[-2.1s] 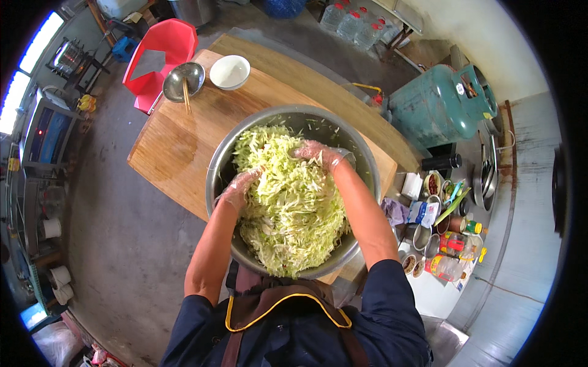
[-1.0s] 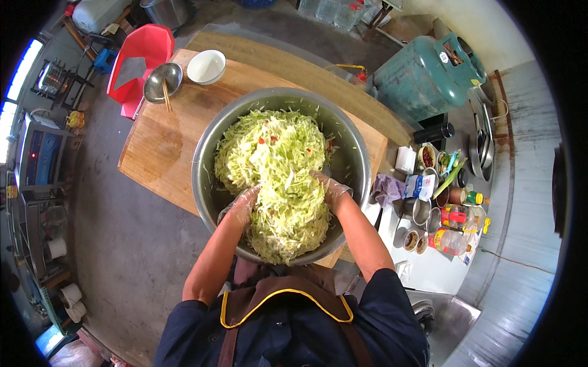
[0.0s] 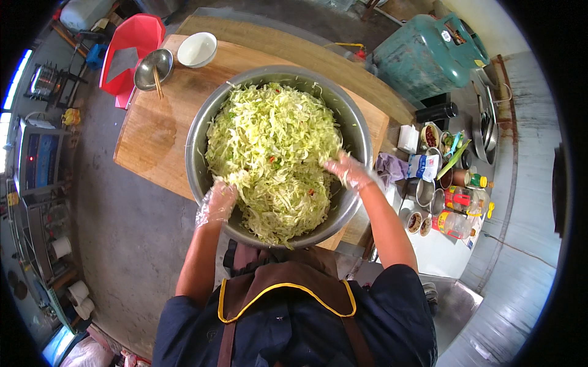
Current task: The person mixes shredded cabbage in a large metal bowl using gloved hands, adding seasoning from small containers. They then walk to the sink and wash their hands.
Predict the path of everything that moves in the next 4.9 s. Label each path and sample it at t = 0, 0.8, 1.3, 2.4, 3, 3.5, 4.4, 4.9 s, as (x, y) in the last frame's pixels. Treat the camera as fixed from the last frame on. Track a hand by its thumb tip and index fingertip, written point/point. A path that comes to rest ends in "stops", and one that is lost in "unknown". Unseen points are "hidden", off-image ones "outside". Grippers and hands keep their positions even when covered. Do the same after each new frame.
left hand: (234, 184)/(234, 180) (250, 177)/(259, 167) (245, 171)/(234, 140) (270, 172)/(261, 144) (253, 182)/(256, 180) (262, 183)/(262, 170) (229, 159)/(237, 154) (248, 152)/(251, 136)
right hand: (323, 161)/(329, 152) (309, 179)/(310, 166) (327, 146)/(333, 113) (309, 166)/(317, 142) (314, 174)/(312, 169) (314, 178)/(312, 152) (310, 145)/(308, 141) (311, 166)/(303, 132)

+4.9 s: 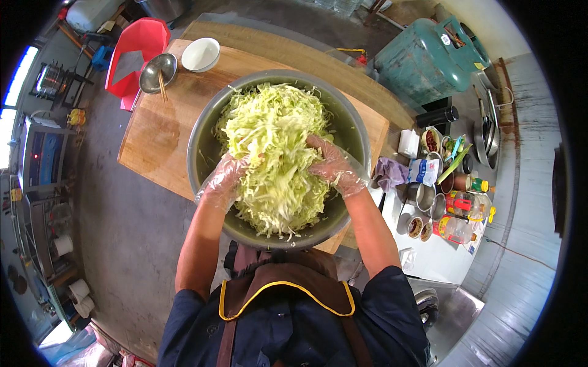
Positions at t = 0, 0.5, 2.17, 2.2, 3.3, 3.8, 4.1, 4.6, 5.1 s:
left hand: (248, 155)/(251, 140) (246, 171)/(242, 167) (236, 116)/(235, 122) (238, 113)/(239, 119) (258, 162)/(247, 129) (239, 174)/(249, 176) (235, 165)/(240, 160) (265, 134)/(271, 126) (241, 129)/(233, 122)
right hand: (309, 169)/(301, 136) (321, 168)/(323, 167) (314, 109)/(312, 104) (316, 107)/(312, 106) (304, 137)/(297, 106) (268, 119)/(276, 120) (269, 137)/(276, 134) (326, 166)/(327, 143) (330, 166)/(338, 149)

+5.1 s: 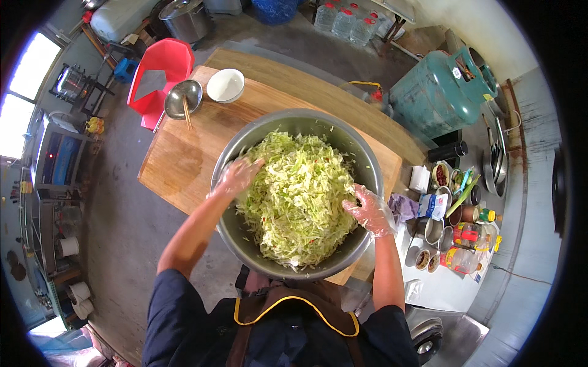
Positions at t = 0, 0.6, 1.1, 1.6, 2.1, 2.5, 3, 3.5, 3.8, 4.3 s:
left hand: (262, 162)/(254, 154) (263, 205)/(269, 202) (285, 197)/(284, 178) (266, 160)/(260, 159) (271, 158)/(276, 160) (239, 173)/(263, 163) (260, 214)/(263, 216) (264, 195)/(272, 188) (280, 172)/(281, 165) (269, 180)/(264, 183)
right hand: (345, 203)/(353, 187) (328, 198)/(320, 192) (322, 191)/(318, 168) (325, 153)/(320, 159) (329, 156)/(320, 164) (315, 173)/(306, 158) (301, 149)/(303, 153) (315, 179)/(308, 172) (337, 202)/(332, 183) (333, 214)/(327, 213)

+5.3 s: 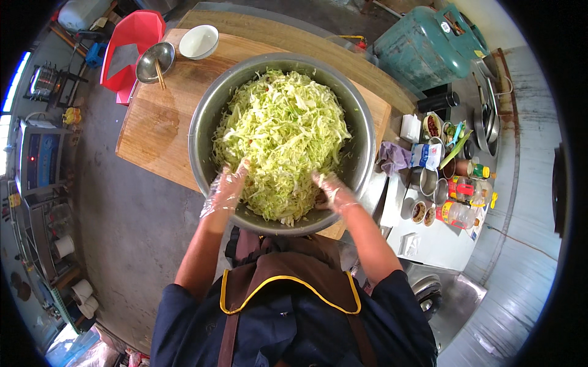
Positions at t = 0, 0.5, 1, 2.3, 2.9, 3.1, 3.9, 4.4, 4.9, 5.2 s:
shredded cabbage: (280, 145) (280, 141) (278, 137) (276, 139) (273, 136) (273, 133) (275, 118) (275, 126) (278, 136) (279, 141)
left hand: (242, 170)/(241, 162) (264, 175)/(270, 170) (265, 138)/(262, 125) (256, 186)/(246, 171) (249, 189)/(241, 182) (250, 190)/(243, 181) (252, 183)/(246, 175) (240, 172)/(230, 160) (243, 169)/(230, 169) (259, 181)/(260, 178)
right hand: (310, 168)/(317, 166) (300, 170)/(294, 167) (305, 133)/(309, 113) (297, 146)/(307, 124) (293, 163)/(295, 139) (308, 176)/(300, 143) (281, 222)/(257, 165) (306, 170)/(311, 144) (323, 172)/(336, 157) (297, 183)/(305, 181)

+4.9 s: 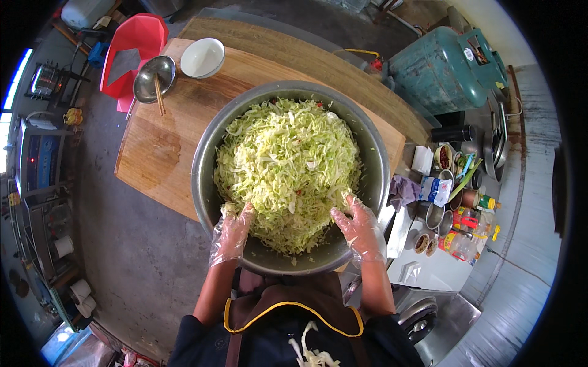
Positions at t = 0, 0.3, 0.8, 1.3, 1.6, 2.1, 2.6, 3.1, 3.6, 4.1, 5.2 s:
shredded cabbage: (288, 172) (288, 173) (291, 179) (291, 179) (288, 174) (290, 180) (292, 184) (290, 176) (292, 179) (287, 178) (288, 182)
left hand: (251, 207)/(236, 203) (266, 218)/(267, 212) (294, 233)/(277, 194) (256, 178)/(242, 157) (246, 191)/(246, 190) (271, 226)/(273, 209) (278, 207)/(268, 182) (265, 212)/(268, 212) (285, 230)/(283, 205) (248, 182)/(242, 163) (261, 209)/(258, 190)
right hand: (333, 215)/(347, 197) (304, 218)/(312, 212) (315, 225)/(323, 192) (336, 177)/(342, 148) (330, 190)/(340, 178) (313, 214)/(317, 193) (327, 209)/(333, 175) (316, 209)/(322, 204) (320, 224)/(323, 195) (337, 173)/(343, 150) (343, 236)/(326, 191)

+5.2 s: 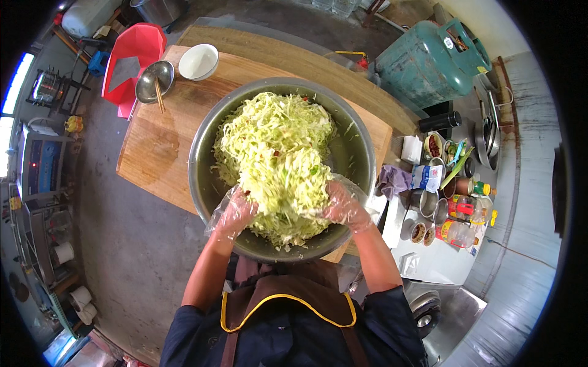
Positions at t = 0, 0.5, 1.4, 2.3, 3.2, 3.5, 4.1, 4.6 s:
left hand: (254, 197)/(251, 181) (226, 161)/(223, 164) (236, 152)/(247, 142) (243, 198)/(250, 188) (237, 161)/(244, 159) (234, 157)/(242, 155) (254, 150)/(256, 128) (251, 148)/(255, 145)
right hand: (330, 213)/(311, 173) (325, 133)/(329, 121) (321, 160)/(314, 136) (312, 193)/(310, 184) (289, 120)/(288, 116) (288, 129)/(286, 136) (324, 175)/(327, 152) (314, 182)/(313, 181)

